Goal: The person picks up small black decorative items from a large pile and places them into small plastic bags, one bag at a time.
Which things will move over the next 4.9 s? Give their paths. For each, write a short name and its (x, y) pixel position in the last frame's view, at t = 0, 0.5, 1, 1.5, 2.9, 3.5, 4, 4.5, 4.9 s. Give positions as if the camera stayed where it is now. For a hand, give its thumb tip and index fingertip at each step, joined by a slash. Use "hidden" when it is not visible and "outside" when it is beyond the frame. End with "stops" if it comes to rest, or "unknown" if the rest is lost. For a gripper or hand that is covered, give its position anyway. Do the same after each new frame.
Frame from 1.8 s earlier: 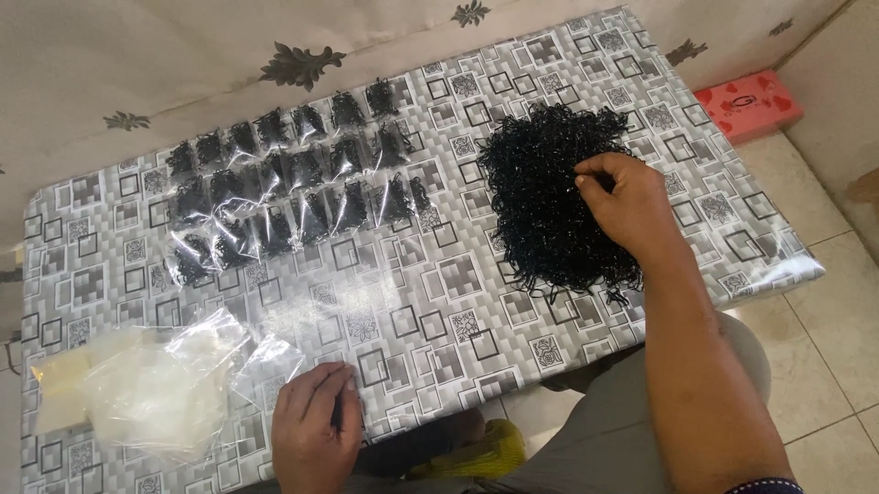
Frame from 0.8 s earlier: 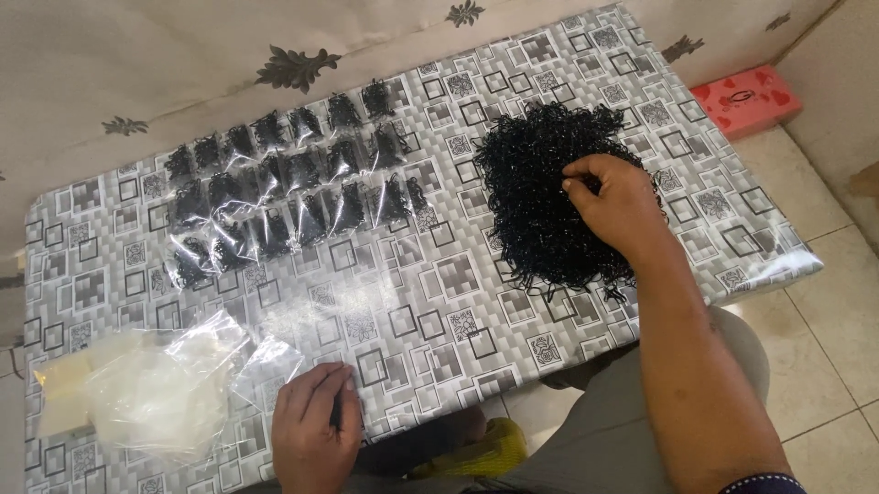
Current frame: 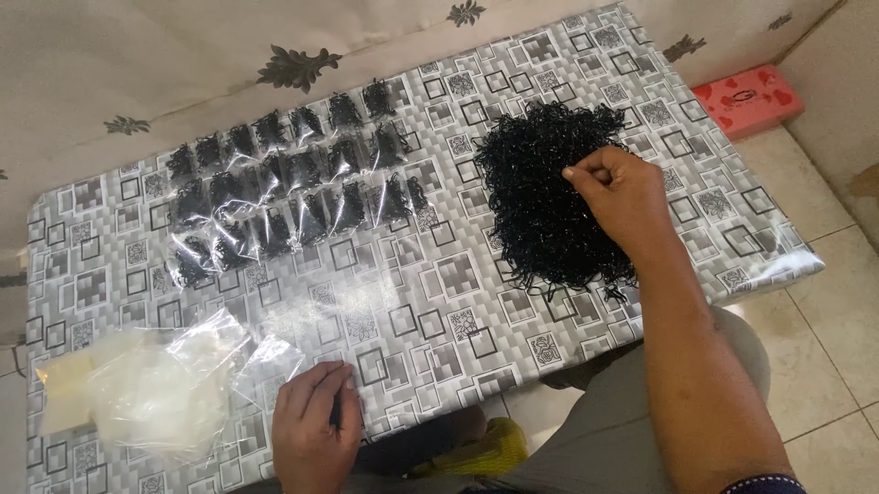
right hand: (568, 173)/(575, 180) (584, 178)/(575, 169) (562, 188)/(559, 168) (587, 166)/(580, 160) (450, 295)/(430, 292) (450, 287)/(433, 284) stops

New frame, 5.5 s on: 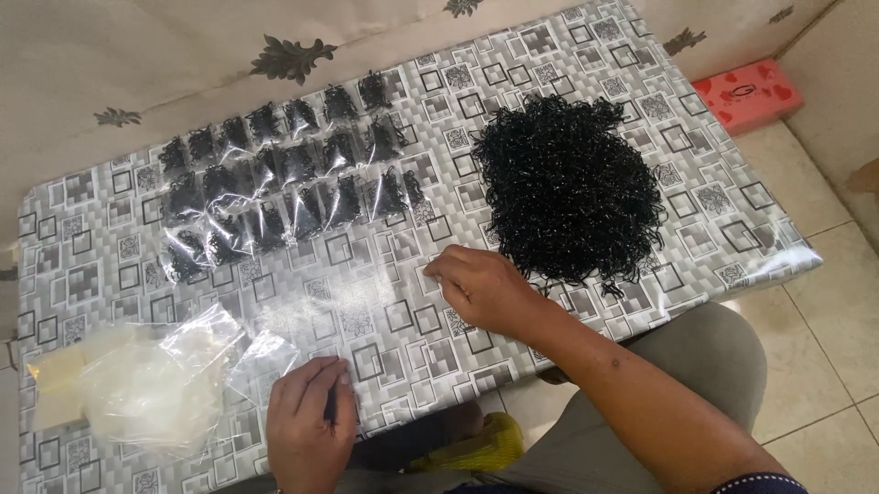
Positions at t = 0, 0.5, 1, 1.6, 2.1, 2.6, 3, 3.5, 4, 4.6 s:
small clear plastic bag: (262, 362) (262, 362) (262, 362) (262, 362) (262, 362) (269, 360) (375, 324) (403, 280) stops
left hand: (342, 376)/(344, 363) (342, 375)/(344, 362) (342, 375)/(344, 362) (342, 377)/(341, 363) (322, 387)/(334, 368) (315, 395)/(295, 366) (387, 360)/(399, 340) (417, 291)/(395, 248) (399, 281)/(390, 252) (397, 279)/(400, 289)
right hand: (446, 279)/(427, 274) (446, 278)/(427, 274) (446, 278)/(425, 272) (445, 274)/(426, 268) (446, 274)/(433, 261) (439, 263)/(432, 262) (441, 265)/(430, 263) (432, 275)/(427, 276) (420, 270)/(418, 280) (427, 275)/(430, 271)

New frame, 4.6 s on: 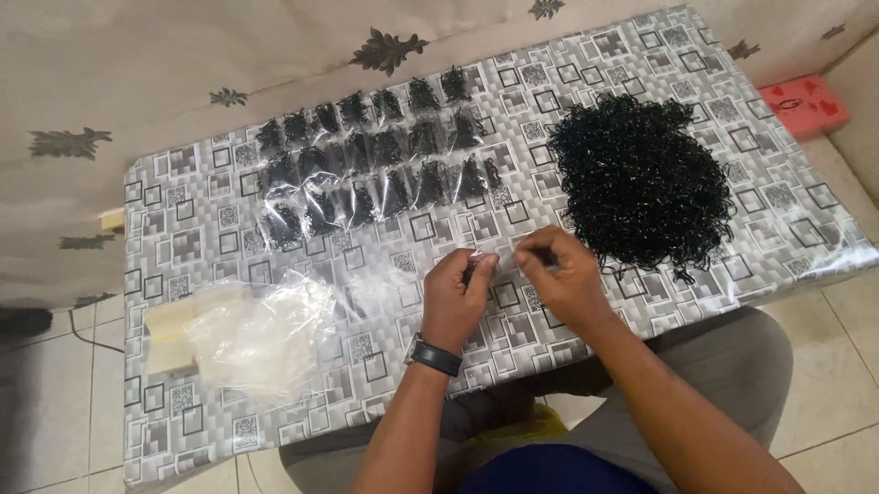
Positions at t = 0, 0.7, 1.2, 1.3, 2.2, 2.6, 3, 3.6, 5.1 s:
small clear plastic bag: (494, 259) (497, 264) (488, 264) (485, 257) (495, 251) (473, 247) (475, 252) stops
pinch of small black loops: hidden hidden hidden hidden hidden hidden (566, 207) (519, 225) (501, 230)
left hand: (491, 257)/(491, 267) (492, 260)/(493, 271) (491, 258)/(493, 246) (485, 257)/(481, 235) (522, 287)/(494, 225) (500, 247)/(474, 206) (501, 250)/(476, 208) (501, 256)/(477, 213) (498, 259)/(474, 218)
right hand: (518, 255)/(519, 252) (516, 262)/(525, 243) (511, 262)/(514, 258) (507, 261)/(511, 254) (515, 245)/(496, 247) (576, 217)/(587, 187) (534, 209)/(534, 199) (512, 222)/(505, 220) (509, 231)/(505, 222)

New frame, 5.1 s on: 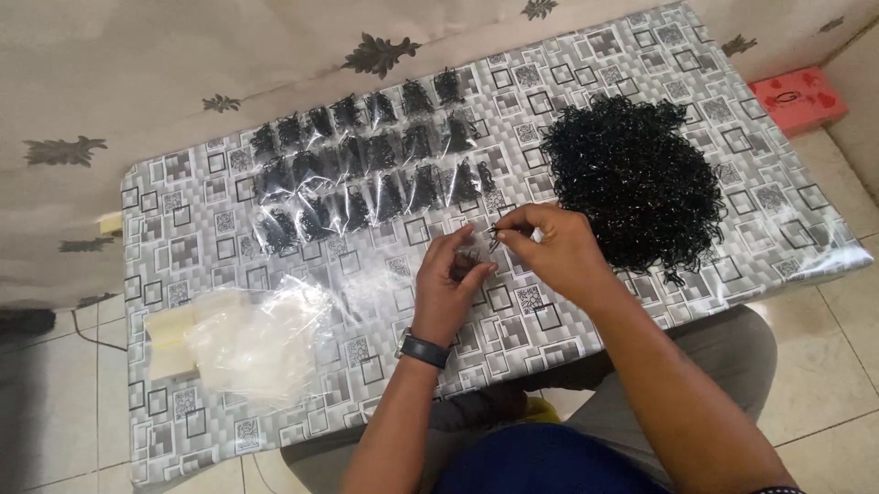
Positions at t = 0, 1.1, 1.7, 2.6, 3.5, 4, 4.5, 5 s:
small clear plastic bag: (470, 259) (469, 258) (464, 238) (472, 251) (468, 248) (468, 246) (450, 239) (453, 239)
pinch of small black loops: (496, 237) (482, 248) (467, 236) (472, 251) hidden hidden hidden hidden
pinch of small black loops: hidden hidden hidden (503, 220) (495, 224) (477, 235) hidden hidden
left hand: (494, 264)/(469, 224) (495, 266)/(468, 223) (483, 248)/(459, 209) (495, 261)/(474, 216) (493, 262)/(471, 218) (492, 257)/(466, 214) (465, 243)/(458, 224) (467, 245)/(460, 231)
right hand: (503, 238)/(499, 230) (521, 217)/(508, 211) (600, 199)/(599, 187) (511, 224)/(501, 214) (503, 219)/(495, 201) (506, 221)/(483, 202) (500, 261)/(496, 241) (567, 216)/(565, 211)

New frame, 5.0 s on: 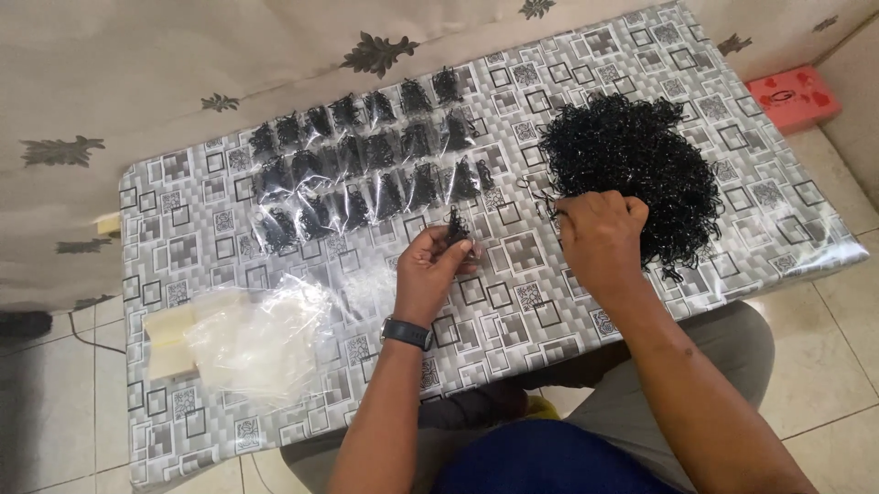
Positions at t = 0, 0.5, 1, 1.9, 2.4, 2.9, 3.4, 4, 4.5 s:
small clear plastic bag: (452, 239) (461, 241) (471, 246) (434, 227) (447, 233) (462, 246) (450, 239) (453, 242) (456, 250)
pinch of small black loops: hidden hidden hidden hidden hidden hidden hidden (546, 213) (468, 223)
left hand: (466, 245)/(459, 231) (466, 242)/(468, 237) (471, 247)/(471, 244) (455, 244)/(439, 218) (463, 246)/(450, 221) (476, 264)/(470, 230) (457, 246)/(453, 221) (472, 257)/(457, 224) (479, 264)/(465, 227)
right hand: (566, 216)/(564, 211) (553, 213)/(546, 209) (518, 209)/(517, 195) (512, 227)/(506, 204) (536, 234)/(526, 222) (489, 217)/(482, 200) (521, 219)/(509, 201) (549, 216)/(545, 202) (465, 212)/(459, 196)

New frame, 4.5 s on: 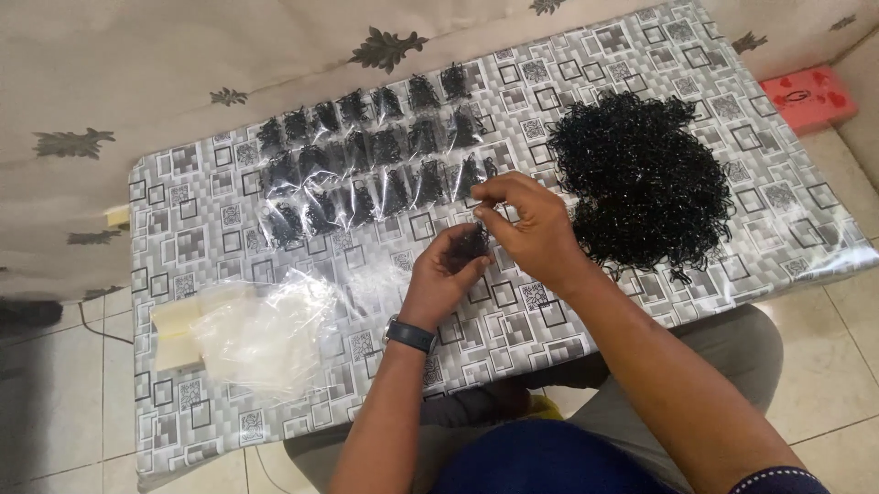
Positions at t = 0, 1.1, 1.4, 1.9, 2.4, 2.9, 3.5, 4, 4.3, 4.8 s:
small clear plastic bag: (466, 247) (444, 235) (447, 234) (469, 250) (468, 250) (470, 250) (468, 252) (469, 254) (469, 253) (463, 245)
pinch of small black loops: hidden hidden (573, 216) (562, 219) (491, 226) (486, 231) (484, 238) (482, 244) (481, 245) hidden
left hand: (489, 262)/(476, 224) (466, 245)/(452, 218) (469, 246)/(457, 220) (490, 264)/(481, 233) (490, 265)/(481, 232) (492, 266)/(483, 233) (492, 263)/(481, 231) (491, 265)/(483, 233) (490, 262)/(483, 232) (479, 249)/(476, 230)
right hand: (476, 208)/(471, 192) (502, 254)/(507, 232) (583, 230)/(582, 216) (534, 214)/(531, 208) (504, 221)/(493, 222) (500, 224)/(489, 225) (497, 231)/(487, 234) (491, 238)/(482, 238) (495, 234)/(484, 234) (522, 269)/(515, 261)

